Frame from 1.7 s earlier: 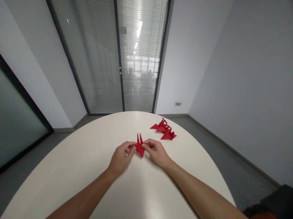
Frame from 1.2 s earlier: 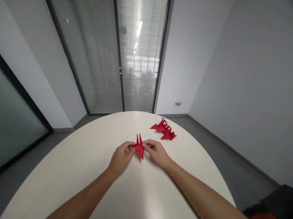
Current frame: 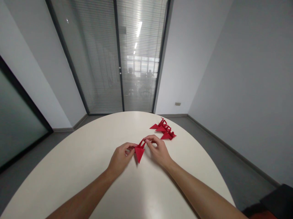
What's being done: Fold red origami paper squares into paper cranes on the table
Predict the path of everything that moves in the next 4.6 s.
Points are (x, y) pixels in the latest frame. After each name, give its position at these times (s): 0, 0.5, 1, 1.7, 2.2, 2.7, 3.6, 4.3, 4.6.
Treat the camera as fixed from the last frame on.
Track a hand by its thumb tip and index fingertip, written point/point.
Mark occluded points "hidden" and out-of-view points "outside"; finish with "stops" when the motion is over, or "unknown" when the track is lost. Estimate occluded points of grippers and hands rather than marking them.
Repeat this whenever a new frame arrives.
right hand: (146, 140)/(144, 140) (146, 140)/(145, 140) (145, 142)/(145, 141) (144, 144)/(143, 143) (143, 144)/(142, 142) (144, 143)/(143, 145) (144, 144)/(142, 143) stops

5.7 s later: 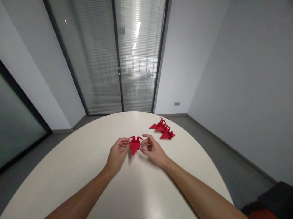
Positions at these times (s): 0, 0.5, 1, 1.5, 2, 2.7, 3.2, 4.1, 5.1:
red origami paper crane: (135, 146) (138, 148) (166, 132) (180, 146) (176, 146) (174, 146) (172, 144) (172, 144) (176, 136)
left hand: (131, 144)/(130, 141) (132, 147)/(131, 143) (129, 158)/(130, 151) (131, 159)/(132, 151) (132, 157)/(133, 150) (131, 157)/(133, 150) (130, 157)/(131, 145) (131, 156)/(132, 146) (132, 155)/(133, 146)
right hand: (140, 149)/(142, 137) (142, 149)/(141, 143) (172, 136)/(174, 131) (183, 149)/(185, 147) (179, 150)/(182, 149) (180, 151)/(185, 146) (137, 155)/(139, 141) (135, 157)/(138, 142) (173, 133)/(175, 126)

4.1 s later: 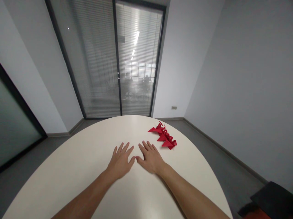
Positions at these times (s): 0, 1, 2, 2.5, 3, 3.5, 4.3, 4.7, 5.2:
red origami paper crane: (169, 144) (173, 138) (136, 149) (134, 151) (135, 149) (139, 147) (141, 151) (138, 147) (140, 146)
left hand: (134, 156)/(134, 147) (134, 156)/(135, 148) (133, 146)/(134, 147) (138, 154)/(136, 143) (137, 151)/(133, 141) (137, 150)/(132, 143) (139, 154)/(140, 154) (136, 150)/(134, 145) (139, 153)/(138, 149)
right hand: (137, 157)/(139, 144) (170, 136)/(172, 129) (142, 151)/(139, 144) (138, 151)/(138, 146) (137, 152)/(137, 151) (139, 151)/(138, 148) (142, 145)/(142, 147) (139, 148)/(141, 142) (138, 151)/(141, 142)

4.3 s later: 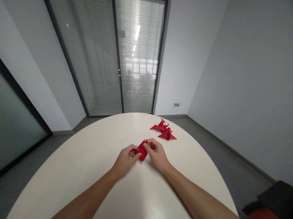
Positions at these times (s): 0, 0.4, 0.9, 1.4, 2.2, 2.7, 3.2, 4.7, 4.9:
red origami paper crane: (142, 150) (140, 146) (142, 145) (141, 146) (139, 144) (140, 147) (138, 146) (137, 147) (138, 149)
left hand: (141, 154)/(141, 153) (138, 149)/(135, 144) (141, 152)/(140, 148) (139, 150)/(139, 148) (137, 147)/(136, 146) (137, 146)/(135, 143) (134, 144)/(134, 144) (135, 146)/(137, 146) (136, 146)/(136, 143)
right hand: (144, 144)/(144, 146) (141, 147)/(143, 141) (140, 150)/(143, 141) (139, 151)/(144, 150) (143, 145)/(143, 145) (143, 148)/(147, 149) (144, 149)/(143, 143) (143, 147)/(140, 153) (139, 150)/(141, 146)

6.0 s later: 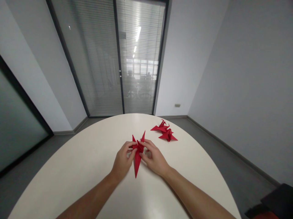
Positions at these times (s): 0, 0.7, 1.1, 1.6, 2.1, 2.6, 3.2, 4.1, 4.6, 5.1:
red origami paper crane: (138, 151) (137, 144) (138, 144) (138, 146) (136, 145) (137, 145) (135, 146) (143, 145) (141, 149) (139, 145)
left hand: (135, 149)/(137, 144) (133, 144)/(128, 136) (138, 147)/(136, 144) (139, 148)/(137, 146) (138, 150)/(138, 145) (138, 150)/(137, 146) (136, 149)/(136, 145) (137, 149)/(136, 143) (136, 147)/(134, 140) (138, 148)/(139, 146)
right hand: (141, 154)/(138, 143) (143, 147)/(139, 147) (145, 146)/(142, 141) (146, 148)/(140, 140) (143, 150)/(139, 146) (142, 151)/(139, 148) (141, 152)/(139, 151) (151, 140)/(149, 138) (146, 143)/(143, 144) (144, 144)/(142, 147)

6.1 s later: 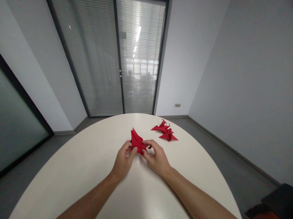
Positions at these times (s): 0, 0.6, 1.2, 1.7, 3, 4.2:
left hand: (137, 147)/(138, 146) (138, 149)/(140, 144) (139, 152)/(144, 147) (133, 147)/(134, 143) (134, 143)/(136, 142) (132, 143)/(134, 145)
right hand: (144, 151)/(142, 143) (144, 150)/(142, 144) (145, 150)/(144, 147) (150, 145)/(147, 144) (146, 151)/(144, 151) (153, 145)/(150, 143)

